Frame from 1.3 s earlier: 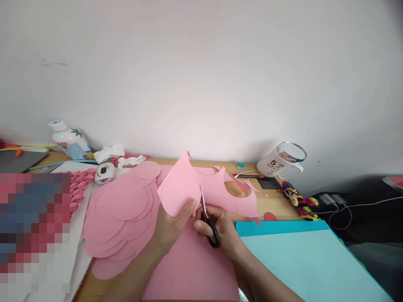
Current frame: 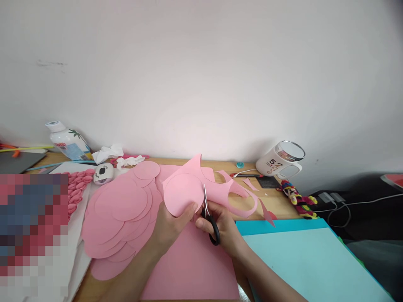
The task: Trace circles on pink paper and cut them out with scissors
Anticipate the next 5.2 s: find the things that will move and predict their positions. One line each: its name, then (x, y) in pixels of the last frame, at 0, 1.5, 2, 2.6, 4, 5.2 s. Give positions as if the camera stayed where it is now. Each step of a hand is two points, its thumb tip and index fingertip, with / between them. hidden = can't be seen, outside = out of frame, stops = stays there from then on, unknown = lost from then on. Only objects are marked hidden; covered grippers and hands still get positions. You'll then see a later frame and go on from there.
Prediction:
left hand: (193, 203)/(194, 205) (197, 204)/(196, 198) (196, 204)/(196, 204) (196, 204)/(197, 200) (192, 204)/(184, 215) (197, 205)/(194, 202)
right hand: (194, 223)/(200, 221) (195, 225)/(201, 219) (195, 226)/(201, 221) (194, 225)/(200, 221) (195, 221)/(204, 226) (196, 223)/(194, 211)

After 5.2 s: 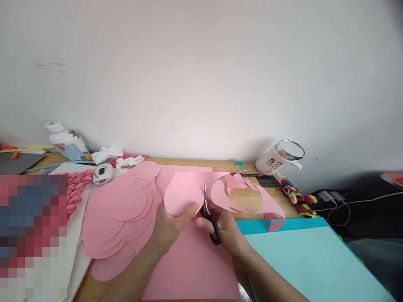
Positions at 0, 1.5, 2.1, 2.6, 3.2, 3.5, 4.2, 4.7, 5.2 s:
left hand: (196, 205)/(194, 201) (193, 204)/(187, 211) (194, 203)/(189, 208) (198, 210)/(196, 204) (197, 206)/(194, 201) (195, 205)/(193, 202) (192, 202)/(189, 201) (191, 199)/(187, 209) (187, 192)/(194, 193)
right hand: (196, 223)/(194, 211) (195, 220)/(202, 224) (194, 220)/(200, 226) (194, 223)/(203, 222) (195, 220)/(201, 222) (195, 219)/(202, 222) (195, 218)/(204, 225) (193, 221)/(201, 225) (193, 226)/(197, 222)

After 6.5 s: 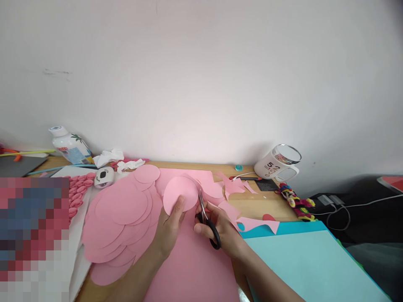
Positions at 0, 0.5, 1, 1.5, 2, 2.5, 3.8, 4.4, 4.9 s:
black-handled scissors: (205, 221) (214, 220) (212, 214) (206, 221) (211, 218) stops
pink paper circle: (181, 195) (177, 192) (176, 195) (172, 193) (185, 199) stops
left hand: (183, 197)/(189, 187) (182, 195)/(186, 188) (183, 195)/(192, 189) (180, 191)/(178, 178) (194, 203)/(201, 199) (194, 206)/(194, 194) (193, 202)/(197, 199) (193, 202)/(199, 203) (191, 202)/(195, 204)
right hand: (194, 231)/(197, 217) (202, 225)/(202, 208) (206, 214)/(196, 202) (198, 226)/(199, 226) (201, 222)/(204, 223) (203, 228)/(203, 222) (200, 227)/(207, 224) (200, 223)/(206, 227) (201, 223)/(207, 228)

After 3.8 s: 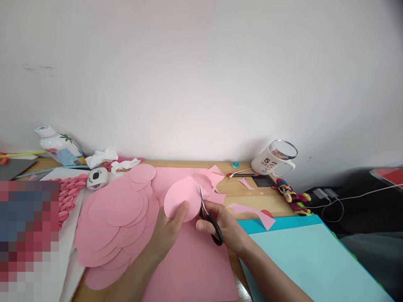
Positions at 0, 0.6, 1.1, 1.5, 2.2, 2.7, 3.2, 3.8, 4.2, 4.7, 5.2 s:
left hand: (189, 202)/(194, 198) (188, 201)/(195, 202) (187, 202)/(191, 203) (186, 202)/(187, 204) (188, 202)/(185, 196) (191, 209)/(187, 195) (190, 207)/(188, 199) (189, 205)/(187, 203) (189, 205)/(187, 202) (186, 203)/(185, 201) (184, 201)/(184, 198)

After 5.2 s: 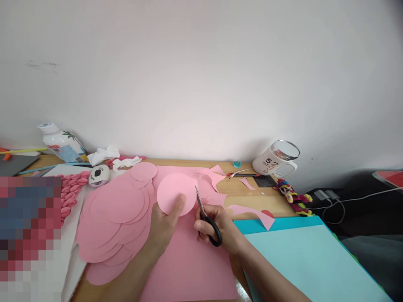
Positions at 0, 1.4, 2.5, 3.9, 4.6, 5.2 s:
black-handled scissors: (205, 217) (208, 215) (207, 215) (207, 215) (210, 212) (213, 207)
pink paper circle: (177, 195) (181, 194) (181, 196) (180, 192) (184, 191) (117, 194)
left hand: (185, 199)/(185, 196) (187, 201)/(187, 206) (192, 204)/(188, 202) (187, 203)/(185, 205) (188, 200)/(185, 202) (150, 188)/(145, 177)
right hand: (192, 225)/(202, 229) (196, 221)/(203, 225) (195, 223)/(201, 221) (195, 218)/(203, 224) (198, 213)/(206, 221) (200, 201)/(201, 201)

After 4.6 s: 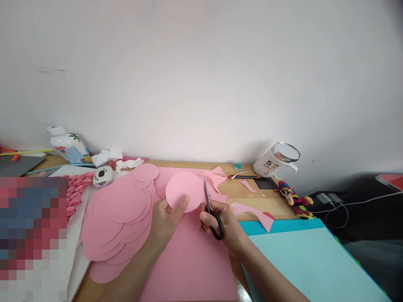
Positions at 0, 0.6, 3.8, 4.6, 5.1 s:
black-handled scissors: (211, 212) (214, 208) (207, 222) (209, 216) (211, 214)
pink paper circle: (185, 191) (126, 190) stops
pink paper sheet with cut-out holes: (210, 189) (210, 189) (186, 184) (182, 189) (183, 189)
left hand: (189, 200)/(186, 203) (153, 188)/(148, 177) (190, 192)/(196, 203) (198, 201)/(189, 198) (201, 203)/(191, 196)
right hand: (199, 213)/(207, 221) (201, 201)/(202, 202) (195, 232)/(193, 218) (194, 219)/(200, 215) (199, 213)/(202, 214)

